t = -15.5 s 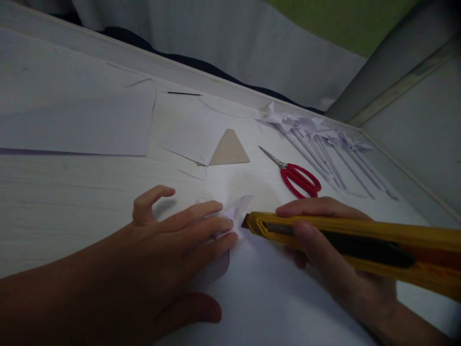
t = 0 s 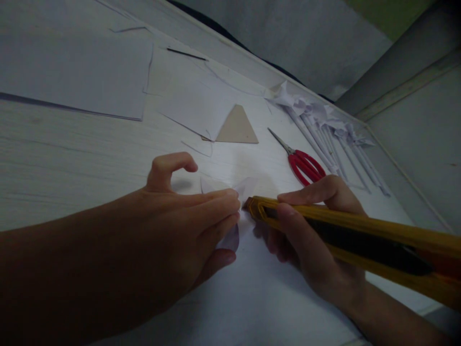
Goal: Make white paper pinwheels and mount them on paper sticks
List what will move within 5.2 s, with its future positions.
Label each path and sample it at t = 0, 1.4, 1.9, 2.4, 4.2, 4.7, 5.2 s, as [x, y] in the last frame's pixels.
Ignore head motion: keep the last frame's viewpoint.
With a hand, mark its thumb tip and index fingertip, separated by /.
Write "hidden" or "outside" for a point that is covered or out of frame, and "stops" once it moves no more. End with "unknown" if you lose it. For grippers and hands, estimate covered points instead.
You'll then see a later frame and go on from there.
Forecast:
yellow utility knife: [360, 243] [363, 244] [363, 234] [365, 235] hidden [300, 225] [300, 225]

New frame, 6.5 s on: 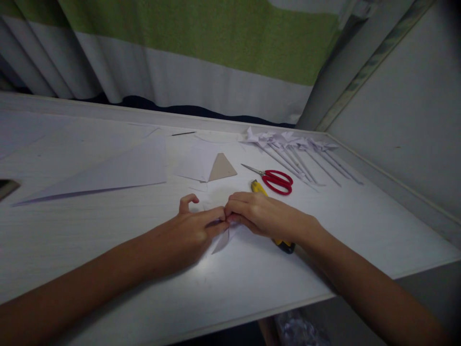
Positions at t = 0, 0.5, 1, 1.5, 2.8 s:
white paper pinwheel: [225, 227] [225, 222] [226, 216] [234, 212] [245, 177]
left hand: [209, 227]/[232, 227] [209, 216]/[215, 197] [227, 212]/[214, 194] [246, 212]/[236, 222] [245, 179]/[240, 173]
right hand: [233, 216]/[229, 222] [237, 215]/[236, 220] [240, 218]/[240, 222] [239, 214]/[239, 214] [254, 188]/[251, 196]

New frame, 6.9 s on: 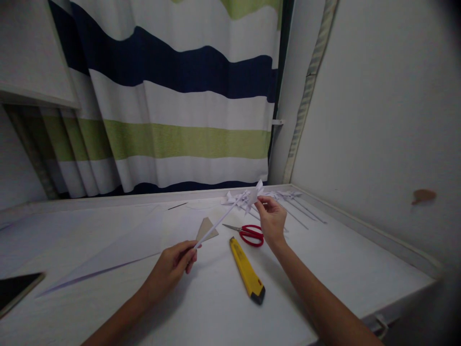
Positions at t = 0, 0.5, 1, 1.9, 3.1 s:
white paper pinwheel: [256, 193] [255, 194] [253, 197] [222, 184] [256, 193]
rolled white paper stick: [217, 224] [219, 223] [219, 225] [203, 222] [270, 221]
left hand: [197, 249]/[198, 260] [197, 251]/[198, 259] [194, 253]/[198, 260] [201, 243]/[202, 245] [223, 252]/[225, 249]
right hand: [255, 200]/[254, 200] [255, 200]/[254, 201] [253, 202]/[252, 203] [246, 205]/[239, 210] [268, 216]/[269, 219]

